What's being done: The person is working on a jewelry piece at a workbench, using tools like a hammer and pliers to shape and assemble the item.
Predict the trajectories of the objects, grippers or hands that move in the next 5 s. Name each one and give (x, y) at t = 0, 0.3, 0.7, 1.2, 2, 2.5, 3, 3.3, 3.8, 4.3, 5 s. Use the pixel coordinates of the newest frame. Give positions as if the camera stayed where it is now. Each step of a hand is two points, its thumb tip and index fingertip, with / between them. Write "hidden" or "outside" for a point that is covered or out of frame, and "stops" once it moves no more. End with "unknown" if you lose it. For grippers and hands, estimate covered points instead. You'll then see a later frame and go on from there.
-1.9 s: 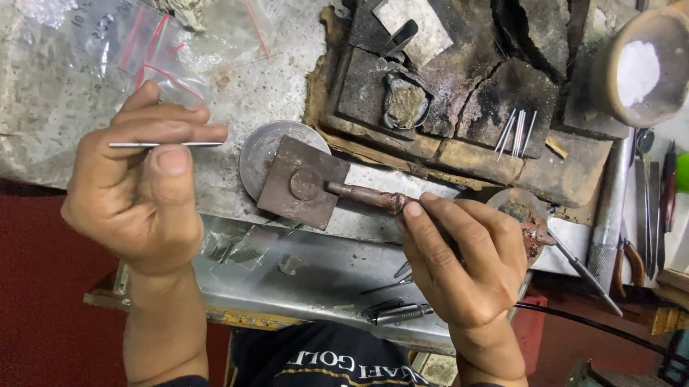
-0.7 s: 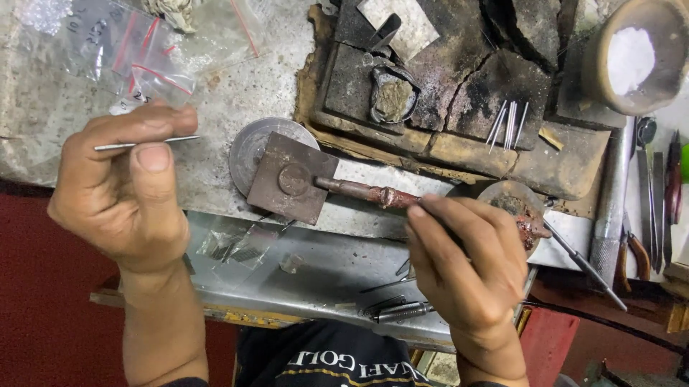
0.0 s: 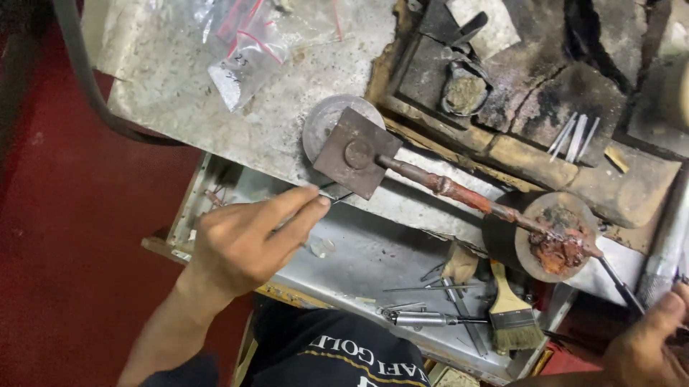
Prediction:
thin silver steel punch: (326, 195) (316, 187) (369, 188) (463, 190) (462, 195) (461, 199) (468, 203) (468, 206) (452, 195) (432, 212) (395, 193)
small jeweler's hammer: (620, 285) (619, 272) (632, 275) (673, 314) (607, 262) (566, 233) (561, 234) (557, 235) (667, 266) outside (677, 262)
left hand: (305, 202)/(321, 202) (308, 197)/(305, 198) (396, 211)/(403, 206) (471, 186)/(478, 174) (464, 181)/(479, 170) (468, 184)/(478, 174) (461, 164)/(471, 179) (471, 170)/(472, 180) (463, 178)/(472, 174) (441, 199)/(452, 184) (380, 197)/(376, 205)
right hand: (676, 298)/(678, 290) (634, 274)/(646, 273) (624, 284)/(635, 282) (657, 331)/(669, 314) (602, 295)/(617, 264) (571, 277)/(582, 236) (563, 273)/(577, 237) (563, 274)/(573, 237) (655, 303)/(663, 275) (669, 304)/(673, 286) (652, 287)/(661, 279)

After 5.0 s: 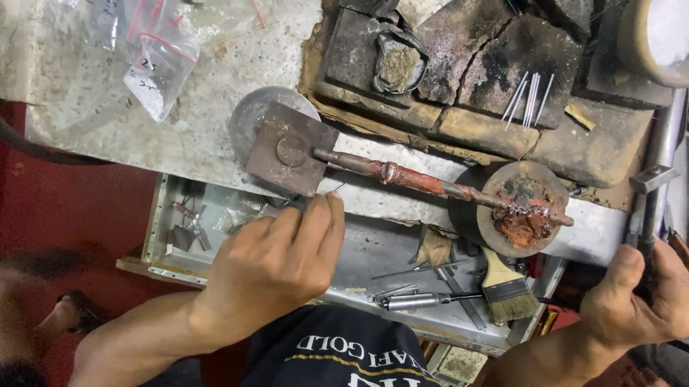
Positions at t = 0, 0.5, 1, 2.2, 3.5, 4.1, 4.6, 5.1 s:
small jeweler's hammer: (649, 224) (652, 227) (646, 257) (620, 256) (605, 254) (602, 254) (598, 255) (595, 258)
left hand: (322, 195)/(322, 204) (306, 242)/(336, 234) (341, 203)/(364, 201) (379, 161)/(379, 182) (385, 149)/(379, 165) (363, 145)/(354, 183) (357, 148)/(359, 183) (359, 148)/(362, 182)
right hand: (634, 248)/(645, 238) (635, 255)/(646, 244) (616, 277)/(622, 260) (593, 274)/(606, 258) (582, 270)/(594, 255) (580, 268)/(591, 251) (576, 271)/(592, 253) (573, 273)/(594, 256)

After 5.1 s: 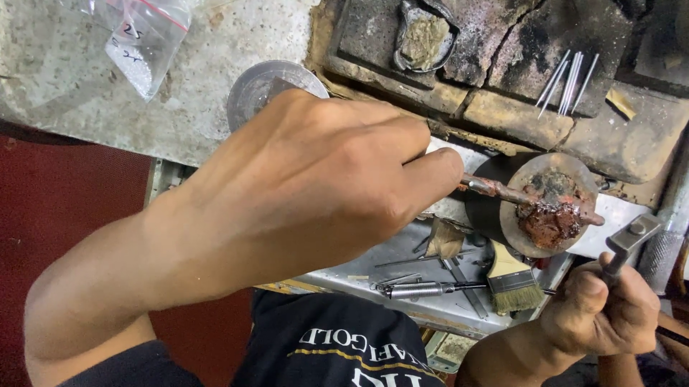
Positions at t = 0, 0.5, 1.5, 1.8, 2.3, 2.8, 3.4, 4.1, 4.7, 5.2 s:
thin dark steel punch: hidden hidden hidden (233, 220) (282, 196) (311, 178) (337, 208) (282, 187) stops
small jeweler's hammer: (618, 261) outside outside outside (651, 256) (641, 261) (630, 260) (678, 260) (647, 270) (657, 246)
left hand: (378, 144)/(381, 185) (293, 166)/(313, 166) (237, 209)/(256, 193) (244, 194)/(248, 182) (289, 180)/(291, 161) (306, 164)/(311, 143) (304, 221)/(303, 209) (279, 179)/(259, 173) (262, 199)/(243, 184) (203, 334)/(222, 360)
right hand: (594, 276)/(615, 258) (654, 274)/(660, 267) (679, 261)/(672, 250) (674, 266)/(676, 262) (603, 246)/(630, 250) (598, 247)/(611, 247) (586, 247)/(604, 248) (614, 246)/(613, 254) (646, 286)/(664, 283) (640, 275)/(665, 273)

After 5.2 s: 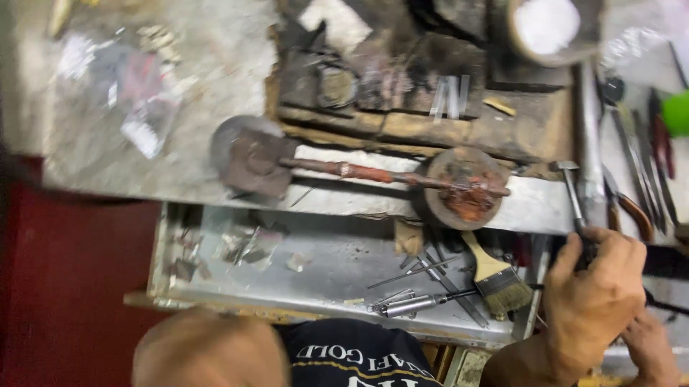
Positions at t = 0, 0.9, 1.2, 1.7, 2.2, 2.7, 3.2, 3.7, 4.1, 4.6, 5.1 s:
small jeweler's hammer: (577, 210) (546, 213) stops
wax-coated ring rod on round metal base: (394, 176) (398, 174) (408, 175) (357, 219) (373, 245) (389, 237) (389, 237) (392, 237) (393, 234) (391, 235) (388, 238)
left hand: (194, 333)/(213, 358) (286, 164)/(293, 162) (273, 162)/(277, 192) (272, 274)/(251, 275) (361, 360)/(340, 340) (393, 362)/(375, 339) (390, 364)/(371, 339) outside/(368, 304) (391, 383)/(370, 302) outside/(366, 306) outside/(374, 296)
right hand: (575, 239)/(590, 231) (422, 213)/(517, 177) (426, 213)/(520, 188) (399, 238)/(459, 177) (400, 216)/(409, 170) (411, 223)/(424, 194) (406, 249)/(419, 227) (407, 308)/(405, 298) (398, 320)/(401, 306) (393, 321)/(394, 291) (414, 312)/(418, 293)

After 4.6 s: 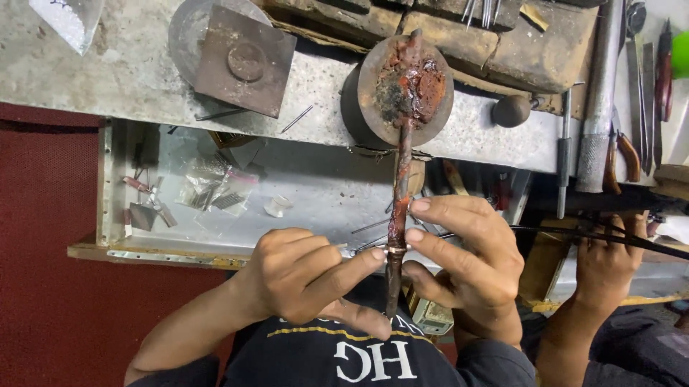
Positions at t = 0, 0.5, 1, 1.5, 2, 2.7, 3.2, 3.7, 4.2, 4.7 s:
graver with round wooden handle: (515, 110) (515, 110) (515, 110) (515, 110) (515, 110) (515, 110) (515, 110) (505, 117) (506, 251) (488, 270)
left hand: (394, 335)/(377, 251) (398, 337)/(388, 239) (401, 326)/(381, 254) (400, 328)/(370, 258) (399, 328)/(372, 253) (388, 267)/(407, 247) (390, 271)/(386, 250) (387, 275)/(380, 247) (383, 274)/(381, 246) (385, 302)/(391, 267)
right hand: (408, 266)/(410, 234) (427, 256)/(432, 236) (429, 254)/(433, 239) (409, 241)/(401, 243) (420, 248)/(410, 244) (465, 219)/(460, 215) (523, 157)/(527, 149) (514, 118)/(526, 99) (497, 265)/(549, 232) (482, 280)/(445, 247)

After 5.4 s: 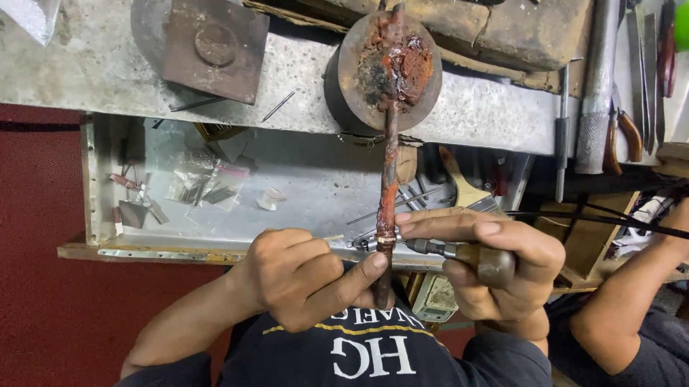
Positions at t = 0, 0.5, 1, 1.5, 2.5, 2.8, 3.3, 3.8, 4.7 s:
graver with round wooden handle: (470, 256) (456, 259) (458, 257) stops
left hand: (377, 290)/(383, 256) (378, 294)/(382, 256) (379, 293)/(382, 256) (380, 294)/(384, 256) (379, 292)/(384, 255) (378, 294)/(384, 256) (382, 300)/(377, 240) stops
right hand: (454, 265)/(478, 226) (441, 264)/(464, 227) (441, 261)/(466, 227) (440, 261)/(468, 226) (437, 262)/(470, 228) (433, 263)/(468, 227) (439, 260)/(468, 225) (436, 264)/(469, 225) (434, 264)/(468, 228)

